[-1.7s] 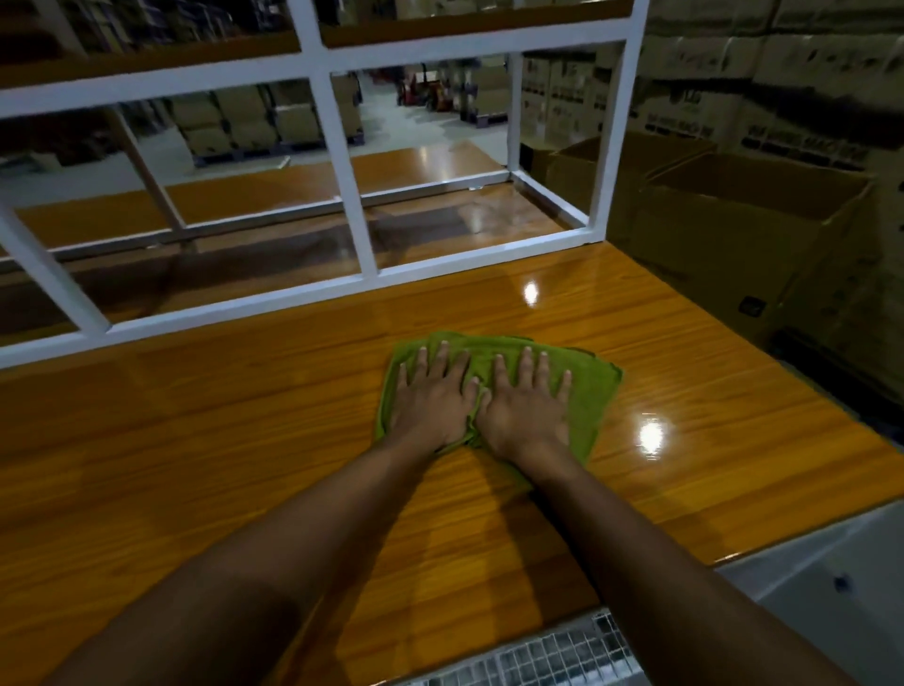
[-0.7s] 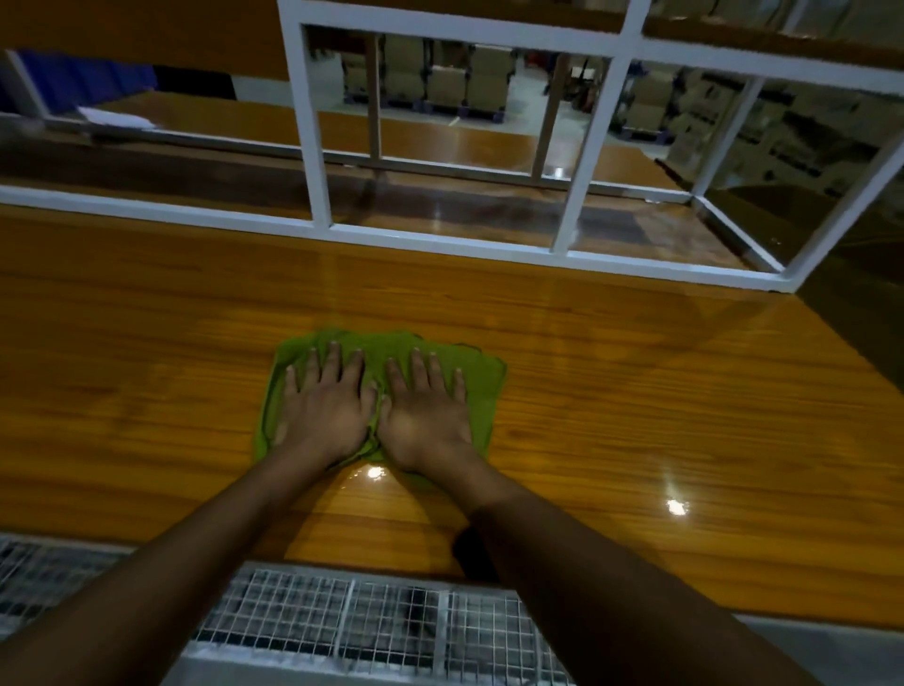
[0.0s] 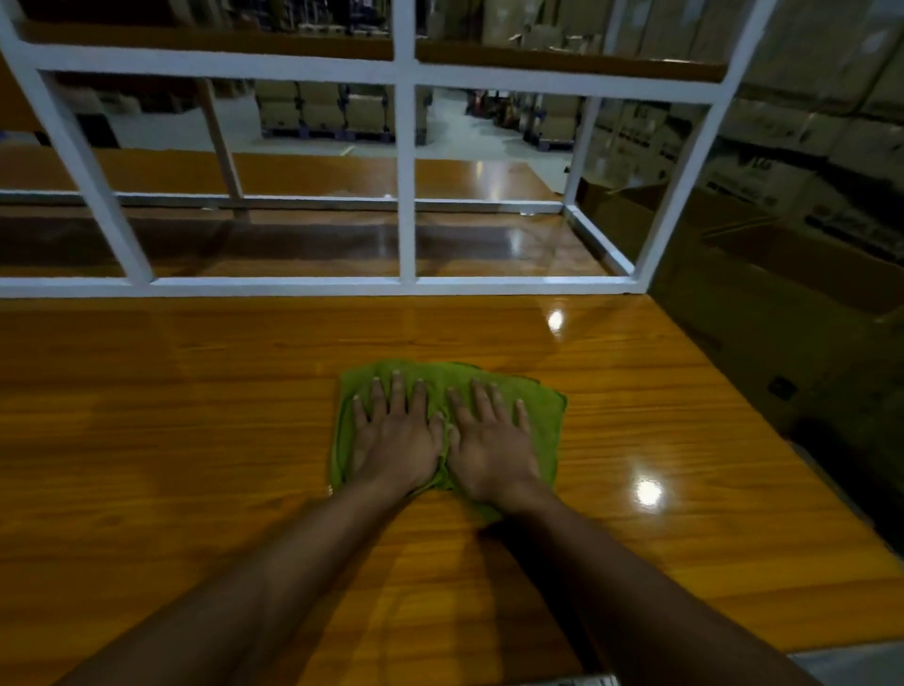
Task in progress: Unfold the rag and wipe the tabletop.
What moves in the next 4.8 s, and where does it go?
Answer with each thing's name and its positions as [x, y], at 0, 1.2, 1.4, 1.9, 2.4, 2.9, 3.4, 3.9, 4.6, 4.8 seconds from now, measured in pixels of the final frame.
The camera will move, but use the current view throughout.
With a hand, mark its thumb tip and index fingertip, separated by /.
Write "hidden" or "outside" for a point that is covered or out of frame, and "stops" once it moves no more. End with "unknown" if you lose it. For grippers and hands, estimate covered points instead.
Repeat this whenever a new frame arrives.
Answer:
green rag: [445, 430] [379, 366] [268, 363] [145, 404] [242, 397] [483, 352] [528, 345] [362, 335] [283, 401] [333, 373]
left hand: [441, 410]/[418, 375] [370, 346]/[372, 322] [256, 345]/[260, 322] [129, 385]/[126, 354] [235, 381]/[217, 352] [477, 336]/[463, 312] [515, 327]/[521, 308] [346, 321]/[354, 300] [262, 391]/[275, 356] [324, 359]/[327, 332]
right hand: [448, 422]/[452, 384] [368, 352]/[397, 330] [253, 353]/[286, 327] [134, 395]/[160, 362] [242, 390]/[250, 360] [486, 346]/[490, 321] [518, 334]/[547, 318] [347, 326]/[369, 304] [276, 392]/[302, 359] [323, 360]/[343, 336]

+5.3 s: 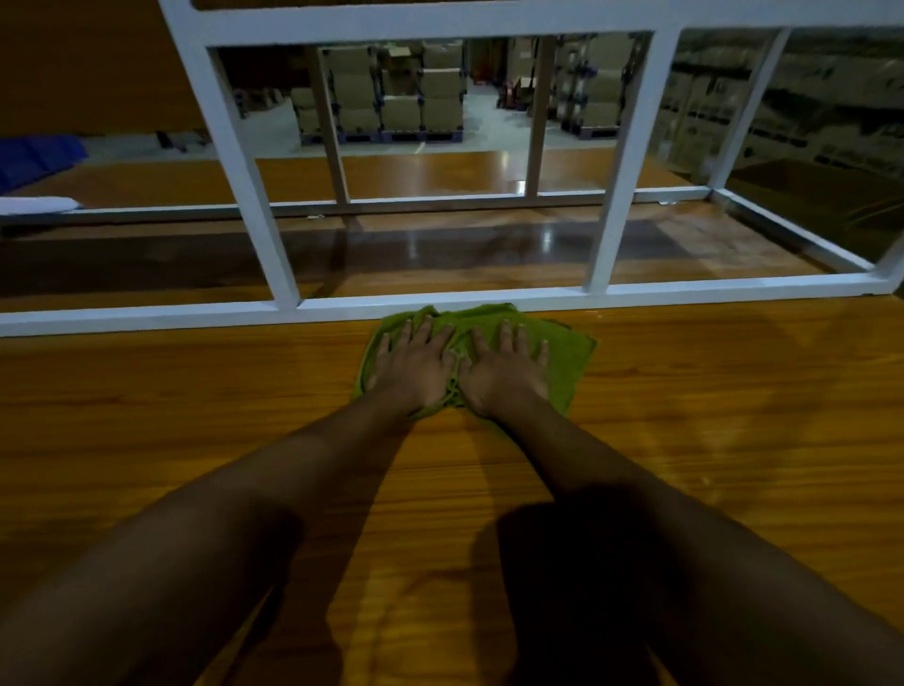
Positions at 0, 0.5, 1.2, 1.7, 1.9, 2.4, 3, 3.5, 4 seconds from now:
green rag: [472, 361] [350, 447] [463, 441] [420, 374] [375, 380] [294, 485] outside [334, 456] [342, 367]
left hand: [453, 348]/[449, 321] [328, 434]/[326, 390] [449, 424]/[442, 380] [406, 362]/[404, 331] [363, 367]/[362, 334] [278, 461]/[282, 410] outside/[296, 631] [318, 438]/[327, 390] [328, 352]/[323, 325]
right hand: [462, 353]/[479, 324] [335, 443]/[358, 396] [457, 432]/[470, 386] [406, 369]/[429, 336] [361, 375]/[385, 342] [275, 476]/[311, 424] outside/[332, 656] [314, 448]/[338, 400] [337, 357]/[340, 330]

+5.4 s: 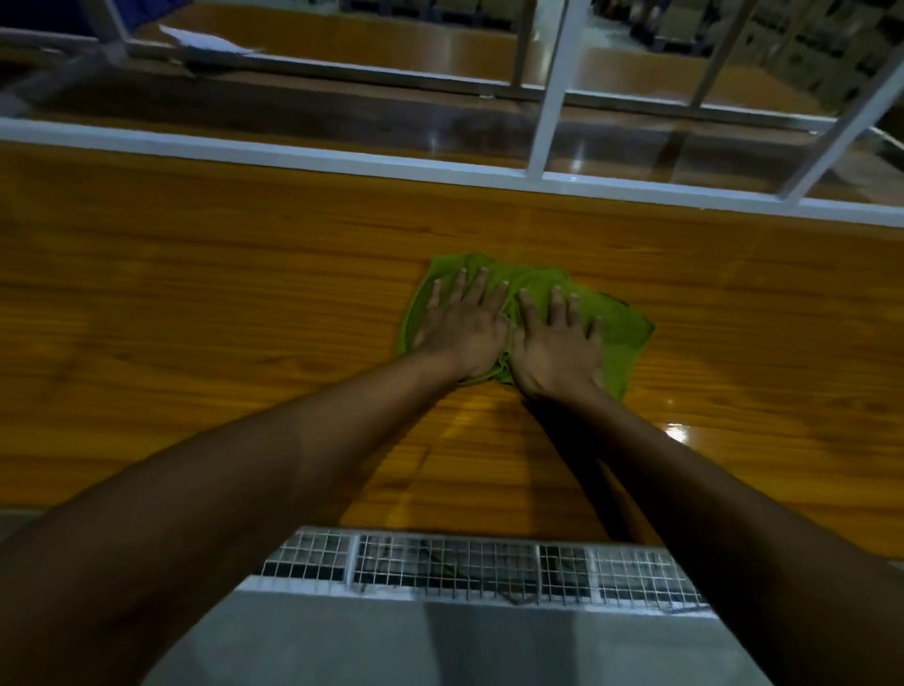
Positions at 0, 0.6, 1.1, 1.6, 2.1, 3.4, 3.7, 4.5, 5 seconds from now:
green rag: [520, 325] [485, 436] [663, 457] [609, 387] [430, 379] [528, 363] [480, 344] [345, 436] [370, 320]
left hand: [505, 314]/[503, 278] [482, 420]/[451, 363] [674, 443]/[625, 375] [593, 362]/[586, 321] [413, 369]/[413, 320] [522, 337]/[515, 304] [468, 317]/[461, 284] [329, 422]/[332, 357] [360, 297]/[356, 266]
right hand: [511, 324]/[526, 290] [487, 425]/[482, 370] [673, 449]/[656, 390] [605, 372]/[614, 330] [420, 375]/[440, 329] [530, 353]/[536, 316] [472, 330]/[490, 294] [338, 440]/[359, 375] [359, 309]/[370, 275]

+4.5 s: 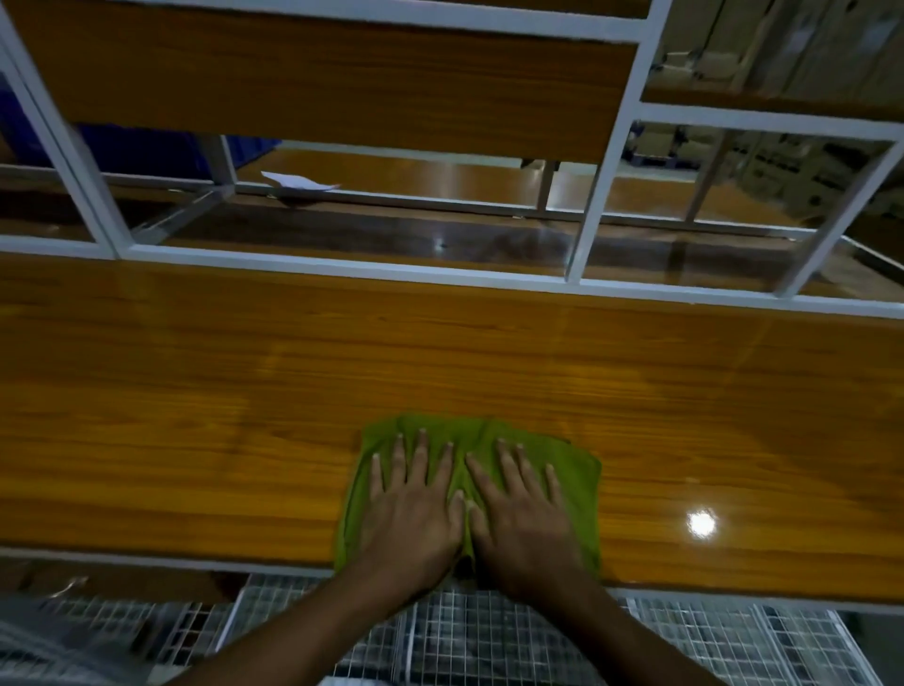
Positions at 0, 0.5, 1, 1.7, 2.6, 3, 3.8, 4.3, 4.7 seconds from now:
green rag: [469, 499] [462, 403] [445, 340] [557, 329] [422, 350] [405, 320] [439, 341] [317, 361] [301, 323]
left hand: [461, 485]/[448, 433] [456, 384]/[447, 358] [441, 325]/[428, 308] [553, 312]/[537, 298] [408, 331]/[407, 314] [391, 304]/[387, 289] [424, 327]/[424, 310] [306, 349]/[313, 324] [288, 310]/[291, 290]
right hand: [470, 501]/[471, 448] [457, 394]/[460, 365] [445, 332]/[447, 313] [555, 322]/[560, 305] [411, 339]/[429, 317] [398, 312]/[410, 293] [430, 336]/[448, 316] [298, 349]/[331, 328] [292, 315]/[307, 294]

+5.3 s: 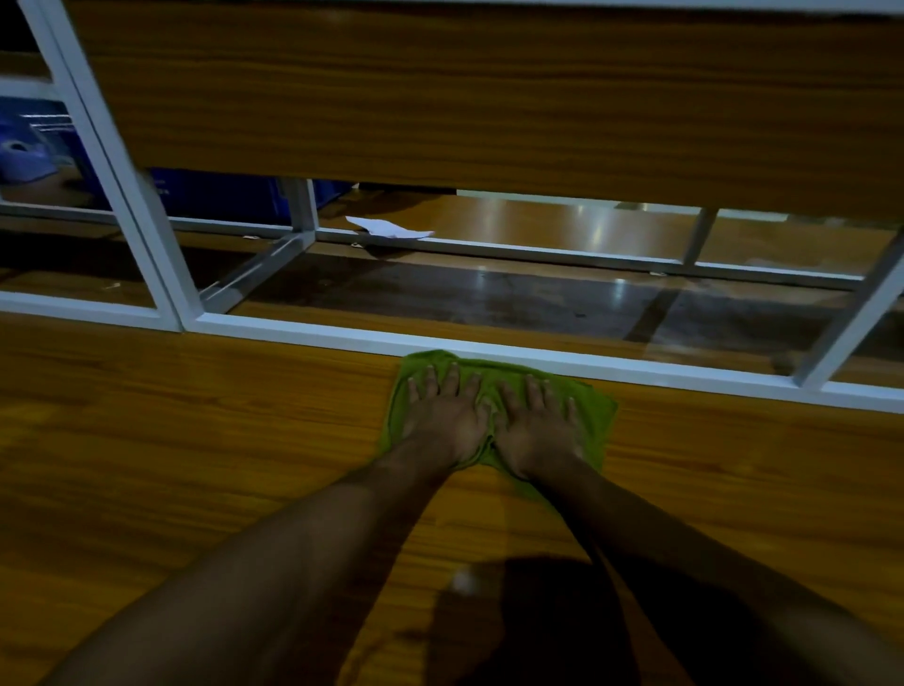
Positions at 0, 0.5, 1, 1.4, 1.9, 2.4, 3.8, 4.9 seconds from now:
green rag: [497, 417] [482, 440] [321, 507] [300, 585] [551, 637] outside outside outside
left hand: [486, 398]/[475, 369] [461, 420]/[464, 391] [298, 482]/[311, 437] [287, 558]/[286, 494] [537, 603]/[519, 527] [445, 684]/[461, 596] outside/[475, 685] outside/[13, 674]
right hand: [494, 406]/[506, 377] [471, 430]/[500, 400] [299, 499]/[343, 449] [284, 592]/[321, 517] [553, 633]/[562, 555] outside/[514, 638] outside outside

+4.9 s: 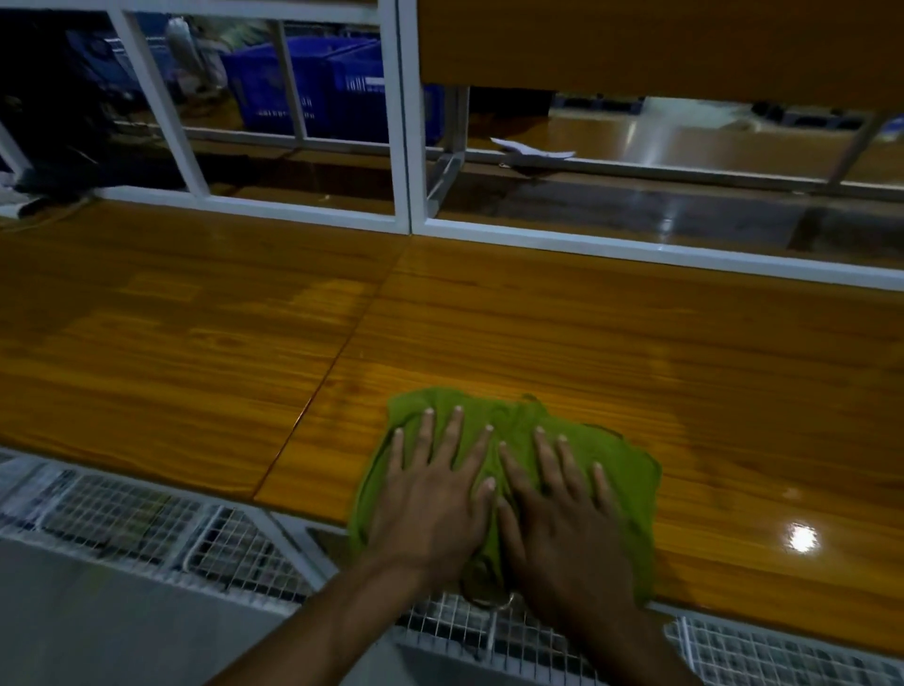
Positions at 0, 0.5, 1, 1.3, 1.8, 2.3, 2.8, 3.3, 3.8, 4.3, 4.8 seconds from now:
green rag: [504, 495] [460, 383] [379, 475] [501, 484] [485, 378] [387, 433] [422, 369] [521, 310] [571, 358] [468, 355] [437, 284]
left hand: [494, 475]/[490, 414] [444, 364]/[445, 329] [367, 457]/[361, 399] [492, 456]/[486, 403] [468, 357]/[474, 325] [373, 418]/[385, 372] [411, 351]/[412, 320] [513, 290]/[505, 268] [560, 339]/[557, 310] [455, 340]/[452, 306] [434, 267]/[424, 248]
right hand: [495, 492]/[501, 450] [448, 369]/[470, 339] [372, 461]/[383, 409] [500, 481]/[501, 423] [472, 364]/[494, 335] [381, 432]/[401, 385] [414, 359]/[425, 330] [516, 296]/[521, 276] [565, 347]/[581, 322] [457, 338]/[476, 314] [435, 274]/[441, 256]

